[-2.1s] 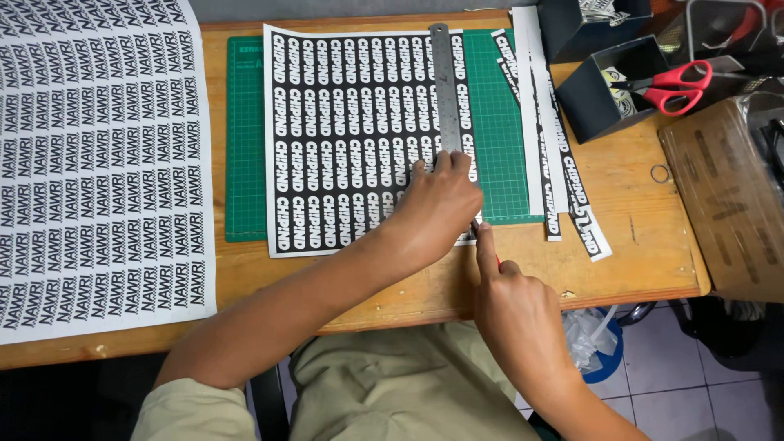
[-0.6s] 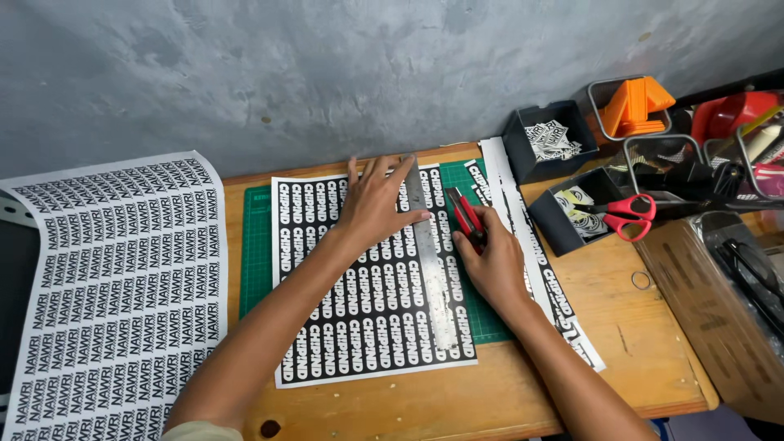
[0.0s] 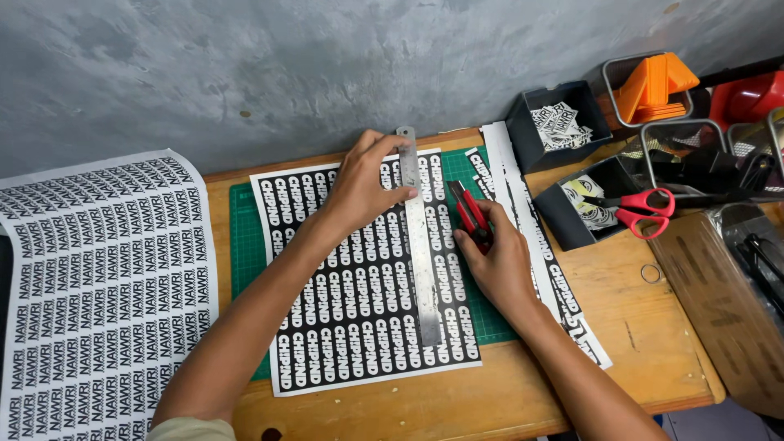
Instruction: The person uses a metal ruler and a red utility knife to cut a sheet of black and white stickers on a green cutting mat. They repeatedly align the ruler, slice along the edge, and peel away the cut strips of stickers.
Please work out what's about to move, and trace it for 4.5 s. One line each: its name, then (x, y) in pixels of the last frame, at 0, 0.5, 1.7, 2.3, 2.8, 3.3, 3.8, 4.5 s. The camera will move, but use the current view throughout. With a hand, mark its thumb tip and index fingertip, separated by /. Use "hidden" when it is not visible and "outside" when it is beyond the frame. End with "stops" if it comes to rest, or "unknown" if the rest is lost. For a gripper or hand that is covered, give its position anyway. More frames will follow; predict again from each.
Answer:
metal ruler: (419, 239) (423, 227) (431, 261) (432, 274) stops
red utility knife: (470, 214) (472, 214) (468, 218) (465, 219) (463, 219) (463, 219) (487, 316) (468, 339)
black and white CHPMD sticker sheet: (365, 269) (361, 266) (368, 255) (362, 245) stops
left hand: (412, 196)/(409, 144) (413, 186)/(415, 127) (431, 252)/(418, 198) (452, 304)/(434, 237) (455, 332)/(438, 260) (458, 337)/(440, 260) (450, 336)/(441, 262) (453, 335)/(439, 272)
right hand: (457, 237)/(473, 206) (458, 236)/(475, 207) (453, 240)/(472, 208) (449, 242)/(468, 211) (449, 242)/(466, 212) (450, 242)/(467, 211) (481, 341)/(484, 282) (476, 381)/(476, 328)

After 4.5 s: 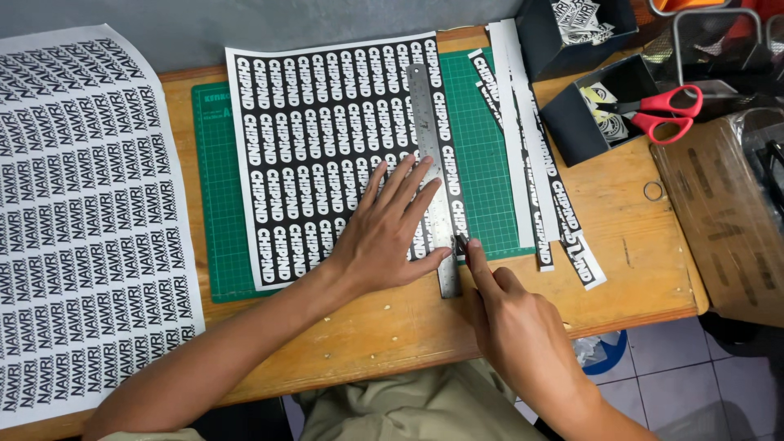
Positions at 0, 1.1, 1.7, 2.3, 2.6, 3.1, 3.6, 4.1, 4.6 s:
metal ruler: (435, 179) (434, 179) (433, 178) (434, 181) (433, 198) (434, 193) (434, 195) (435, 209) (433, 203)
red utility knife: (467, 255) (464, 255) (461, 265) (523, 244) (498, 126) (463, 64) hidden hidden hidden
black and white CHPMD sticker sheet: (345, 158) (345, 158) (345, 158) (345, 158) (345, 158) (353, 163) (355, 169) (357, 190) (358, 194)
left hand: (451, 249)/(439, 182) (454, 261)/(441, 186) (453, 260)/(439, 191) (455, 262)/(439, 191) (451, 251)/(442, 184) (430, 128)/(409, 72) (433, 129)/(415, 59) (439, 140)/(415, 83) (428, 135)/(415, 84)
right hand: (473, 295)/(475, 243) (478, 294)/(472, 240) (480, 313)/(473, 257) (520, 266)/(529, 221) (494, 148)/(509, 120) (449, 96)/(458, 61) (442, 90)/(443, 53) (442, 89)/(450, 34) (436, 83)/(446, 17)

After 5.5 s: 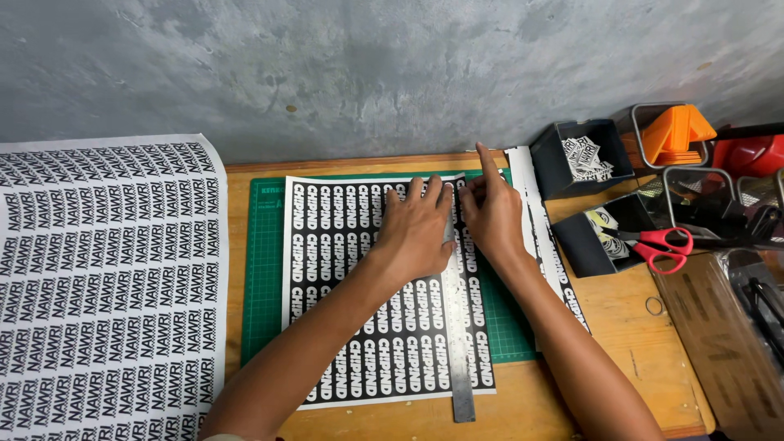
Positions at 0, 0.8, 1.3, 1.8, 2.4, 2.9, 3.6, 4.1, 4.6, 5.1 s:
metal ruler: (454, 301) (454, 298) (457, 308) (455, 308) (456, 312) (456, 312) (454, 310) (458, 311) (462, 303) (472, 291)
red utility knife: hidden (509, 204) (509, 204) (509, 204) (509, 204) (509, 204) (509, 204) (523, 216) (532, 230) (510, 232)
narrow CHPMD sticker strip: (475, 279) (474, 277) (472, 278) (470, 289) (483, 265) (520, 259) (530, 259) (533, 232) stops
left hand: (452, 245)/(448, 188) (448, 243)/(444, 190) (456, 280)/(443, 201) (458, 282)/(447, 201) (475, 237)/(477, 236) (470, 238)/(475, 229) (423, 302)/(436, 216) (443, 288)/(445, 210) (449, 309)/(446, 204) (472, 299)/(446, 198)
right hand: (466, 192)/(479, 146) (459, 205)/(473, 150) (470, 243)/(490, 185) (479, 259)/(491, 194) (489, 243)/(516, 185) (517, 240)/(521, 207) (546, 236)/(534, 218) (511, 249)/(522, 225) (495, 248)/(491, 231) (480, 261)/(499, 244)

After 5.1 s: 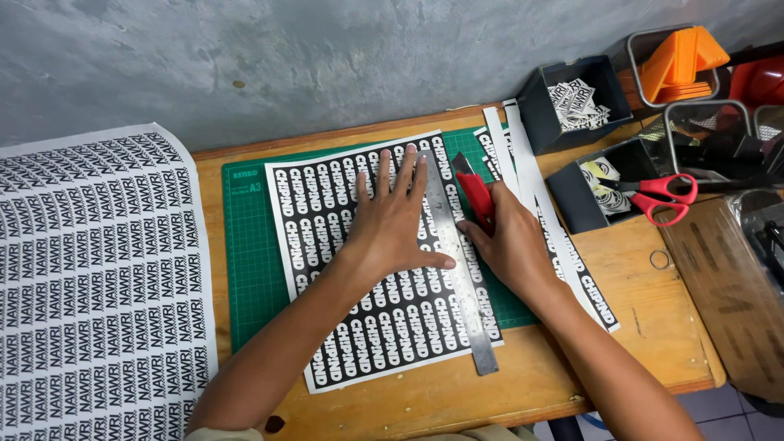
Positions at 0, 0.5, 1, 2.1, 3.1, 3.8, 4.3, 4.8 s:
metal ruler: (456, 260) (443, 268) (442, 270) (447, 241) stops
red utility knife: (475, 196) (465, 203) (455, 215) (456, 212) (457, 209) (453, 212) stops
left hand: (457, 268)/(423, 163) (443, 277)/(434, 162) (443, 278)/(440, 164) (457, 267)/(432, 155) (451, 267)/(440, 148) (454, 265)/(435, 154) stops
right hand: (465, 227)/(485, 207) (454, 234)/(467, 211) (455, 246)/(463, 228) (456, 255)/(461, 232) (457, 246)/(460, 223) (455, 246)/(458, 224) stops

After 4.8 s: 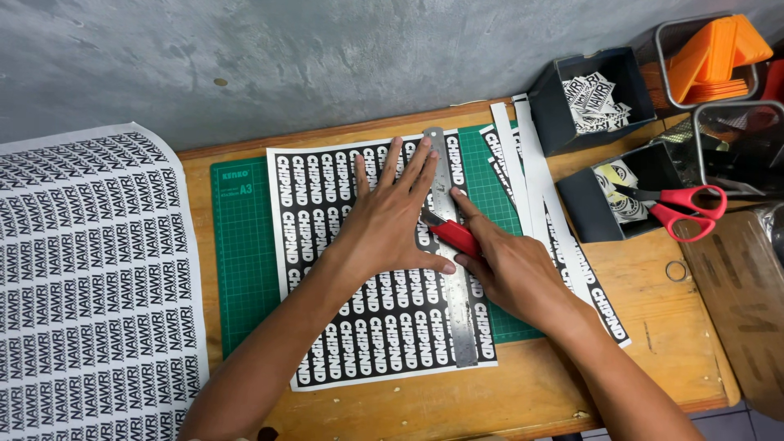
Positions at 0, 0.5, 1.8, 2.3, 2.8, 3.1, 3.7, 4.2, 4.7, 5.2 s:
red utility knife: (456, 236) (464, 228) (477, 213) (478, 214) (480, 213) stops
right hand: (460, 260)/(464, 239) (458, 257)/(468, 236) (473, 257)/(485, 223) (466, 254)/(489, 226) (464, 248)/(492, 228) (471, 253)/(485, 221) stops

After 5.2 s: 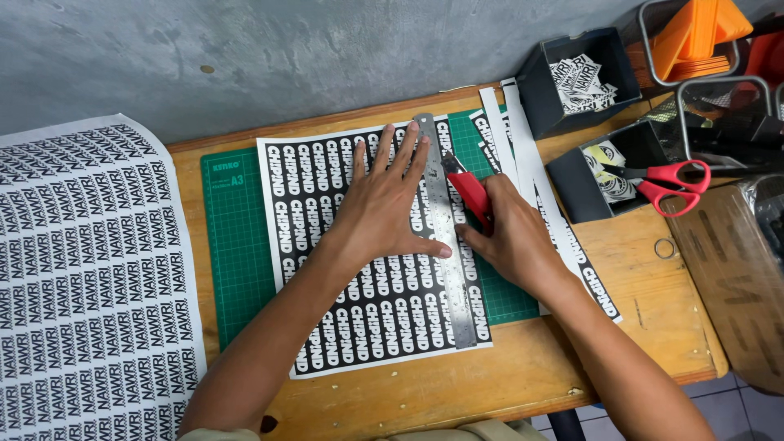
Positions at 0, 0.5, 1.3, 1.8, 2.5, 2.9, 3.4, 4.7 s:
red utility knife: (470, 191) (474, 186) (475, 184) (485, 159) (464, 138) (453, 138) (449, 136) (447, 140)
left hand: (456, 261)/(425, 142) (455, 259)/(426, 144) (460, 264)/(429, 151) (456, 265)/(434, 160) (453, 265)/(433, 160) (451, 261)/(432, 165) (450, 252)/(434, 160) (452, 253)/(435, 157)
right hand: (464, 230)/(478, 199) (470, 224)/(482, 198) (469, 221)/(482, 196) (484, 177)/(479, 150) (464, 161)/(470, 124) (456, 166)/(455, 116) (454, 161)/(445, 128) (459, 161)/(447, 149)

